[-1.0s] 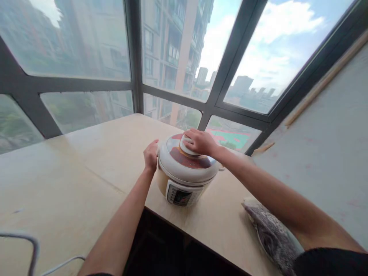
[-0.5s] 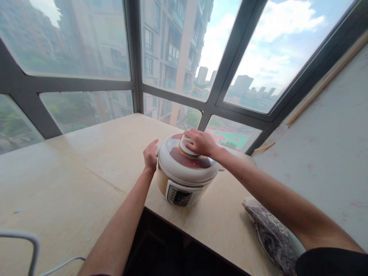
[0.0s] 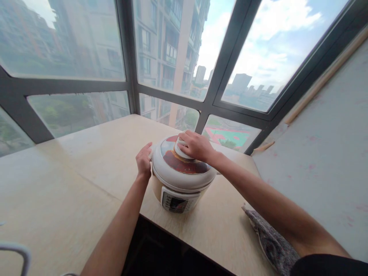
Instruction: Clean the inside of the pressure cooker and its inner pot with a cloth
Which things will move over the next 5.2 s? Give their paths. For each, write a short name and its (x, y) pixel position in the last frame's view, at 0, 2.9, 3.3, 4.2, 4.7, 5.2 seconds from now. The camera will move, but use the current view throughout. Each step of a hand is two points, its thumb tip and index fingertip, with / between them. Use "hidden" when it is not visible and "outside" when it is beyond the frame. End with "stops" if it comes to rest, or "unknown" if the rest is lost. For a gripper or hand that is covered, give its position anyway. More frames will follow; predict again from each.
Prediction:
right hand: (179, 144)/(180, 141) (220, 165)/(218, 159) (220, 165)/(219, 159) (220, 163)/(222, 159) (221, 164)/(211, 160) (220, 163)/(209, 157)

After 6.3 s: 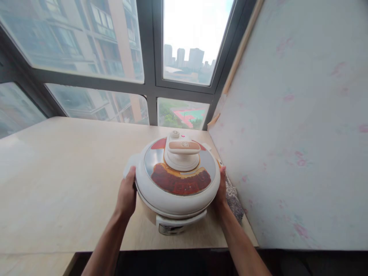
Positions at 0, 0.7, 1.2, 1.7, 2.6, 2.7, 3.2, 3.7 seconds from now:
white and gold pressure cooker: (178, 184) (217, 180) stops
left hand: (137, 166)/(145, 172) (182, 157)/(188, 160) (181, 159)/(186, 156) (162, 185)/(166, 183) (146, 205)/(152, 207) stops
right hand: (223, 166)/(203, 158) (260, 167)/(239, 158) (256, 164)/(240, 159) (248, 220)/(251, 214) (161, 195)/(157, 198) (161, 195)/(157, 199) (158, 197)/(154, 201) (157, 198)/(154, 203)

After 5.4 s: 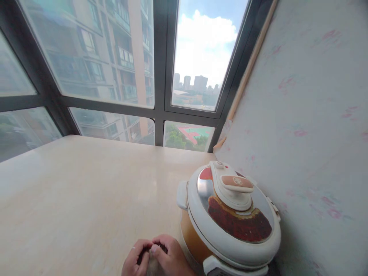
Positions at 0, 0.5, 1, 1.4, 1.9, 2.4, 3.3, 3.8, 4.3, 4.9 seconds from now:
white and gold pressure cooker: (229, 224) (229, 224) (229, 224) (229, 224) (229, 222) (217, 223) (65, 224) (30, 213) stops
left hand: (149, 250)/(152, 250) (147, 251)/(152, 252) (166, 228)/(166, 220) (182, 197)/(180, 189) (188, 191)/(188, 197) (175, 191)/(175, 197) unknown
right hand: (151, 251)/(148, 246) outside/(155, 255) unknown

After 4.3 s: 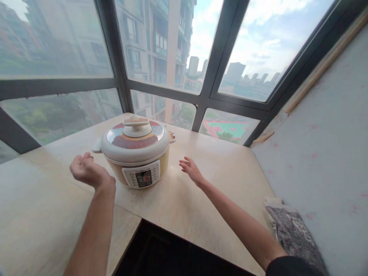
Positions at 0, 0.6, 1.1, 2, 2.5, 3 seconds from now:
left hand: (91, 165)/(77, 159) (209, 197)/(213, 195) (215, 210)/(218, 211) (214, 212)/(218, 213) (214, 215)/(219, 214) (159, 189)/(163, 188)
right hand: (180, 162)/(182, 157) (248, 196)/(247, 193) (244, 199)/(240, 197) (242, 200)/(237, 198) (240, 202)/(236, 199) (232, 188)/(230, 187)

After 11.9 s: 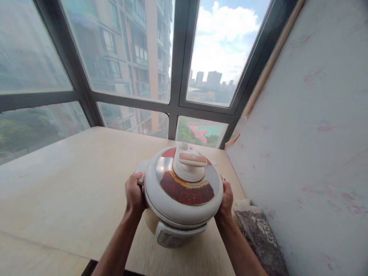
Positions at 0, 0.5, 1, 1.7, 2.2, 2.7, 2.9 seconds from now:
white and gold pressure cooker: (182, 197) (202, 198) (199, 199) (198, 200) (197, 200) (192, 200) (188, 200)
left hand: (141, 173)/(141, 181) (162, 177)/(161, 184) unknown
right hand: (218, 180)/(216, 187) (239, 188)/(236, 193) (237, 185)/(233, 189) (238, 186)/(231, 185) (238, 185)/(233, 189) unknown

